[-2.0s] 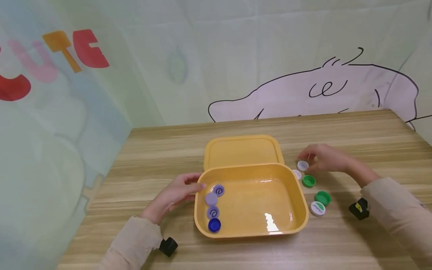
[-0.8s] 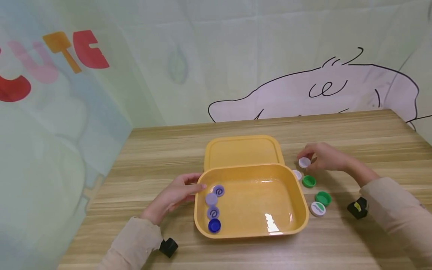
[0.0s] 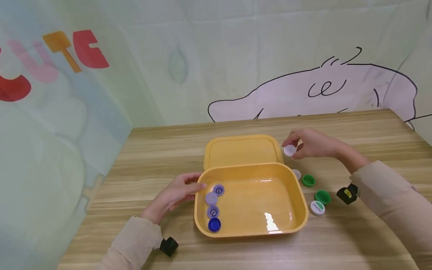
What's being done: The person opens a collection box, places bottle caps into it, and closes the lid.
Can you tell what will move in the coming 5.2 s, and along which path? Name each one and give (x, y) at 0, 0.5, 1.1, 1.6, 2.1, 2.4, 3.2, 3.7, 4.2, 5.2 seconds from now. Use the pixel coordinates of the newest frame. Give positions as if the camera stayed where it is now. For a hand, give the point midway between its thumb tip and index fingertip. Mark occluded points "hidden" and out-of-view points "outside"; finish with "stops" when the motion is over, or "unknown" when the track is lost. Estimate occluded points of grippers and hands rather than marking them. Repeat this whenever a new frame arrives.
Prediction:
white bottle cap: (290, 150) (272, 150) (254, 154) (241, 161) (233, 174) (229, 180) (226, 199) stops
right hand: (278, 153) (260, 154) (242, 158) (231, 164) (223, 175) (220, 182) (217, 199) (218, 199) (217, 197) (234, 176)

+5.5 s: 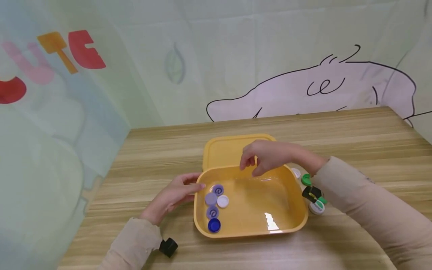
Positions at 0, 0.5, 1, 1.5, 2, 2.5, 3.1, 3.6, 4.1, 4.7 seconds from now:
green bottle cap: (306, 179) (306, 179) (306, 179) (306, 179) (306, 179) (306, 179) (306, 178) (307, 174) (302, 164) (292, 158)
right hand: (240, 172) (255, 166) (272, 162) (289, 166) (298, 174) (297, 181) (296, 180) (296, 176) (292, 166) (282, 160)

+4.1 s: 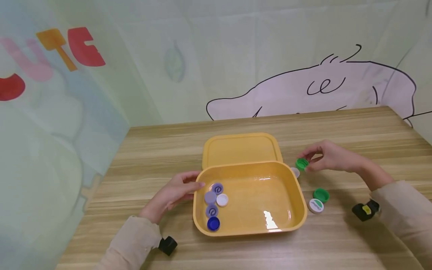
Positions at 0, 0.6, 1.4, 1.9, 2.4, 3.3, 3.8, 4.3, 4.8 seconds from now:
green bottle cap: (302, 164) (292, 157) (265, 160) (254, 164) (244, 169) (230, 190) (228, 205) (227, 211) (225, 213)
right hand: (291, 165) (282, 159) (255, 162) (245, 166) (235, 171) (221, 190) (219, 205) (219, 212) (217, 211)

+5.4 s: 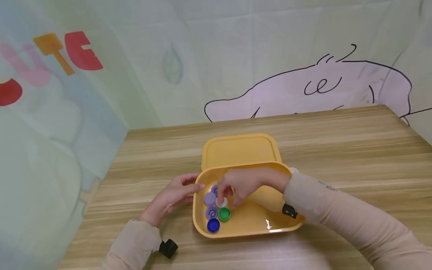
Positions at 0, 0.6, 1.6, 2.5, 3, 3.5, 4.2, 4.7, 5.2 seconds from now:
right hand: (219, 204) (224, 192) (239, 182) (257, 177) (267, 176) (275, 173) (281, 171) (281, 172) (281, 175)

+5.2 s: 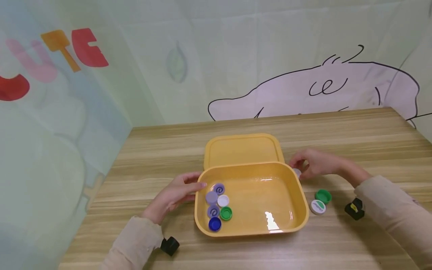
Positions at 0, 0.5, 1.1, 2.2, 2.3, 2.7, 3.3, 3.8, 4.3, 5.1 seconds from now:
white bottle cap: (296, 173) (296, 173) (296, 170) (287, 156) (285, 155) (278, 155) (264, 158) (252, 162) (247, 162) (233, 180)
right hand: (284, 175) (281, 177) (283, 174) (275, 158) (274, 158) (266, 158) (253, 160) (242, 164) (237, 165) (224, 182)

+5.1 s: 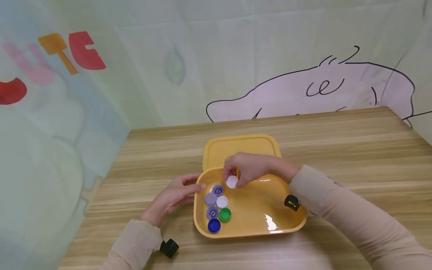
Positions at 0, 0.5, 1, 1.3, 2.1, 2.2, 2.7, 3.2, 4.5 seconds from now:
white bottle cap: (232, 181) (231, 192) stops
right hand: (223, 183) (222, 193) (221, 194) (220, 194) (221, 193) (222, 191) (227, 181) (234, 176) (264, 168)

